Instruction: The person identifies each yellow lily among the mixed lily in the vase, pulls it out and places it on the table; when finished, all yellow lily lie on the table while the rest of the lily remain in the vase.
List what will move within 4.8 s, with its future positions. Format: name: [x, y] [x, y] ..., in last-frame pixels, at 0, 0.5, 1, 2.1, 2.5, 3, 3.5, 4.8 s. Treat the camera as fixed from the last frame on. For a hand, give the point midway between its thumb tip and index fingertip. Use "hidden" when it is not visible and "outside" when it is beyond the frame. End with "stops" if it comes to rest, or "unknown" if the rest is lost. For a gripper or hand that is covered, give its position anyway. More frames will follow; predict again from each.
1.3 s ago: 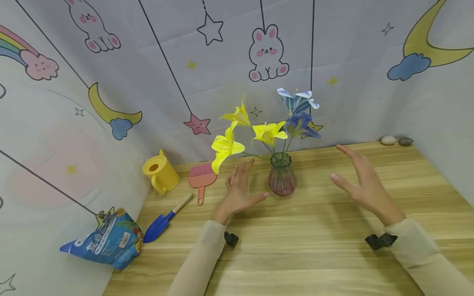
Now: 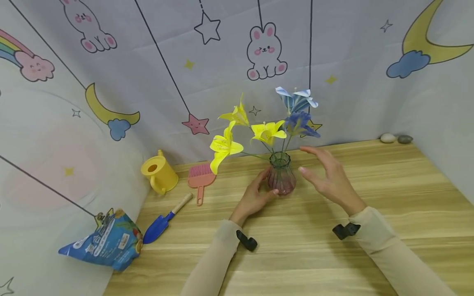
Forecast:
yellow lily: [227, 147] [227, 147] [227, 147] [228, 148] [230, 150] [236, 138] [264, 101] [339, 93]
right hand: [299, 158] [285, 158] [274, 158] [266, 159] [265, 160] [266, 156] [282, 143] [341, 141]

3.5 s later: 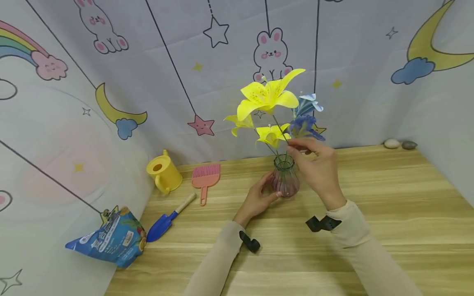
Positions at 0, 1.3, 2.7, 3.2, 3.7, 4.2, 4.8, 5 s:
yellow lily: [270, 104] [344, 97] [332, 137] [326, 149] stops
right hand: [287, 145] [346, 145] [336, 175] [332, 184] [328, 184] [330, 178] [315, 163] [308, 161]

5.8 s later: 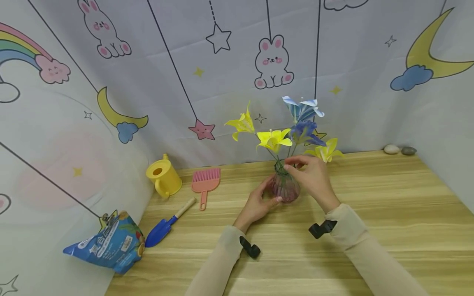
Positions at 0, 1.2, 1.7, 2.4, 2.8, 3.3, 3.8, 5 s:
yellow lily: [245, 125] [238, 129] [236, 132] [229, 137] [218, 156] [215, 166] [227, 133] [286, 86]
right hand: [284, 164] [279, 164] [278, 165] [275, 164] [272, 163] [273, 163] [290, 156] [321, 140]

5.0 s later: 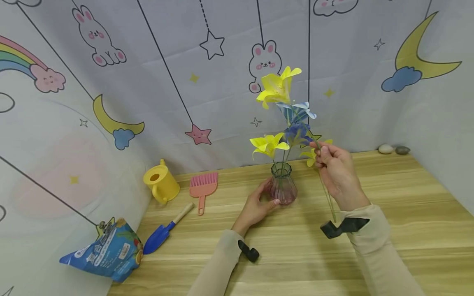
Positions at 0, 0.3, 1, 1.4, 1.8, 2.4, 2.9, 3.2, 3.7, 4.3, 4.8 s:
yellow lily: [280, 90] [291, 86] [338, 95] [348, 110] [351, 128] [353, 144] [347, 152] stops
right hand: [315, 142] [323, 144] [348, 155] [355, 167] [359, 179] [365, 189] [361, 194] [359, 195] [358, 185] [338, 174] [316, 169]

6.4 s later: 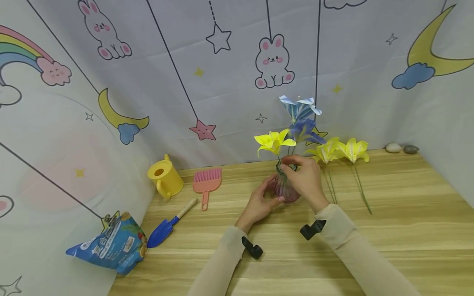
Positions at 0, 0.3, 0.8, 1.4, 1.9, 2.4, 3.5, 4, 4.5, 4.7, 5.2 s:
yellow lily: [275, 142] [273, 146] [264, 152] [261, 151] [254, 148] [243, 128] [294, 121] [325, 124] [359, 126] [366, 128] [380, 135]
right hand: [280, 162] [278, 162] [275, 163] [274, 163] [267, 159] [255, 143] [304, 139] [333, 143] [364, 145] [371, 146] [381, 151]

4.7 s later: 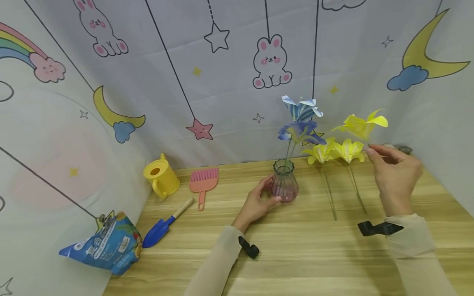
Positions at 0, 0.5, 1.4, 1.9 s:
yellow lily: [362, 128] [375, 136] [382, 157] [375, 159]
right hand: [367, 147] [376, 151] [385, 171] [376, 174]

